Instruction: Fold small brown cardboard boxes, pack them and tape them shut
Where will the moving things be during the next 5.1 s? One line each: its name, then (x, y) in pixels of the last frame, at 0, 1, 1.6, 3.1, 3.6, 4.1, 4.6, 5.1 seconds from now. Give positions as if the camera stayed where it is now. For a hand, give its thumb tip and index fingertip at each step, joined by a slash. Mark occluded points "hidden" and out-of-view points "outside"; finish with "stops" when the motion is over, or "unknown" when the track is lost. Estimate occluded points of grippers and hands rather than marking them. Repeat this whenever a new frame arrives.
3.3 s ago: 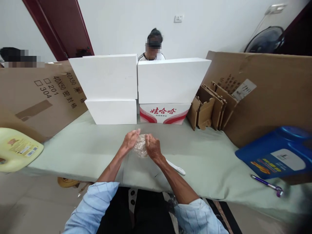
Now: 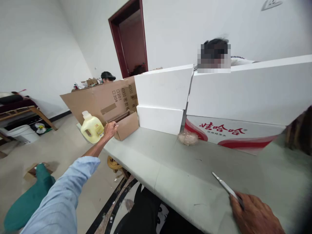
white utility knife: (227, 189) (227, 189) (227, 189) (165, 184) (176, 179) (229, 203) outside outside
small brown cardboard box: (125, 125) (149, 181) (155, 171) (147, 182) (148, 181) (148, 180) (142, 184) (142, 192)
left hand: (116, 126)/(117, 128) (125, 185)/(127, 171) (137, 200)/(129, 159) (128, 200)/(126, 177) (127, 200)/(126, 177) (128, 200)/(131, 172) (122, 200)/(129, 180) (122, 209)/(127, 189)
right hand: (231, 196)/(229, 196) (167, 204)/(168, 185) (182, 175)/(185, 177) (165, 188)/(175, 191) (180, 179)/(188, 185) (234, 202)/(235, 205) (167, 184)/(162, 174) (170, 202)/(164, 192)

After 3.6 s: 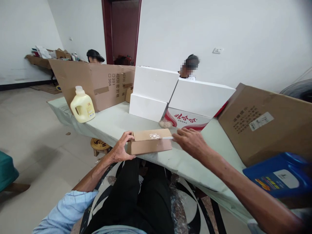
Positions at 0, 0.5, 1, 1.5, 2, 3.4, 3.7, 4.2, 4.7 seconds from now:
white utility knife: (170, 138) (188, 154) (194, 158) stops
left hand: (134, 156)/(135, 140) (133, 157)/(137, 138) (129, 157)/(138, 142) (129, 162)/(138, 146) (130, 158)/(138, 134) (131, 150)/(133, 132) (133, 146)/(128, 128) (138, 136)/(126, 125) (140, 134)/(128, 124)
right hand: (172, 137)/(175, 140) (190, 153)/(189, 156) (166, 140)/(162, 135) (166, 149)/(165, 142) (163, 150)/(162, 144) (160, 142)/(166, 139) (163, 140)/(169, 136) (169, 144)/(179, 135) (166, 155)/(168, 158)

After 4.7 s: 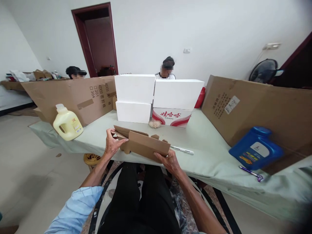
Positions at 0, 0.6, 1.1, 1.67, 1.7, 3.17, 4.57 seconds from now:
small brown cardboard box: (142, 144) (138, 145) (141, 146) (223, 119) (221, 119) (200, 116) (198, 114)
left hand: (128, 138)/(115, 131) (127, 139)/(114, 126) (125, 137)/(116, 130) (127, 146)/(126, 145) (128, 147)/(126, 146) (131, 148)/(131, 149) (126, 163)/(130, 157)
right hand: (155, 152)/(158, 155) (152, 158)/(148, 155) (158, 159)/(155, 160) (222, 137)/(221, 145) (222, 136)/(221, 143) (197, 128)/(201, 129) (156, 149)/(157, 151)

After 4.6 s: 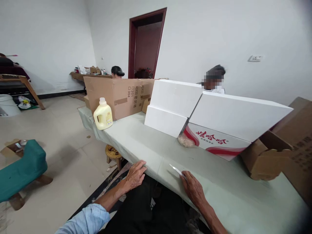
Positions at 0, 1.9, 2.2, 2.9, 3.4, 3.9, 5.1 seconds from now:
small brown cardboard box: (146, 105) (147, 109) (147, 123) (175, 160) (171, 160) (178, 161) (175, 151)
left hand: (142, 175)/(147, 170) (138, 109)/(137, 110) (131, 129)/(129, 131) (149, 160)/(154, 157) (149, 160)/(147, 150) (141, 167)/(157, 154) (157, 162)/(156, 139)
right hand: (181, 174)/(181, 177) (172, 167)/(170, 168) (189, 172)/(188, 174) (187, 182)/(190, 162) (180, 191)/(191, 168) (192, 167)/(181, 168) (191, 162)/(181, 158)

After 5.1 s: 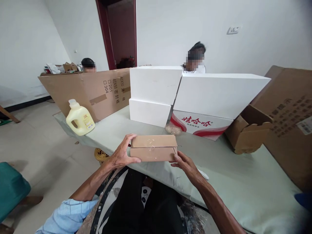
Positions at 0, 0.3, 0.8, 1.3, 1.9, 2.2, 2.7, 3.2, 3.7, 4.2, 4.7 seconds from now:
white utility knife: (203, 174) (195, 169) (187, 164) (196, 165) (154, 185) (153, 185) (151, 184) (158, 176) (200, 175) (214, 228) (214, 228)
small brown cardboard box: (154, 148) (153, 151) (152, 150) (150, 159) (147, 164) (147, 167) (147, 169) (147, 170) (148, 171) (145, 175) (144, 175)
left hand: (140, 161)/(137, 136) (134, 170)/(137, 142) (135, 168)/(129, 150) (131, 176)/(126, 158) (129, 185)/(125, 165) (130, 187)/(126, 167) (129, 188)/(126, 169) (128, 187)/(125, 170) (127, 187)/(125, 168) (124, 188)/(125, 170) (120, 187)/(123, 165)
right hand: (174, 154)/(167, 150) (177, 151)/(170, 154) (188, 166)/(189, 169) (194, 168)/(190, 167) (161, 186)/(161, 181) (160, 186)/(161, 181) (159, 181)/(161, 178) (169, 173)/(173, 176) (201, 174)/(201, 175) (164, 184)/(167, 175) (154, 188)/(155, 183)

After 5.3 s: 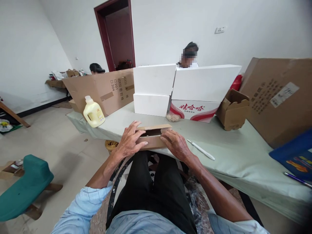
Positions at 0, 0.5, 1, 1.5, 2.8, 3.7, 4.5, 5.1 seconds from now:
small brown cardboard box: (153, 138) (154, 138) (154, 138) (150, 142) (150, 146) (149, 146) (147, 145) (153, 137)
left hand: (145, 142)/(146, 134) (146, 137)/(147, 140) (146, 138)/(147, 142) (140, 133)/(140, 137) (145, 141)/(145, 139) (145, 139)/(143, 143) (135, 121)/(133, 125) (151, 107)/(150, 111)
right hand: (162, 136)/(161, 139) (161, 137)/(160, 139) (161, 137)/(160, 139) (158, 141)/(158, 141) (157, 143)/(160, 148) (157, 143)/(158, 144) (157, 141)/(157, 140) (163, 131)/(165, 136)

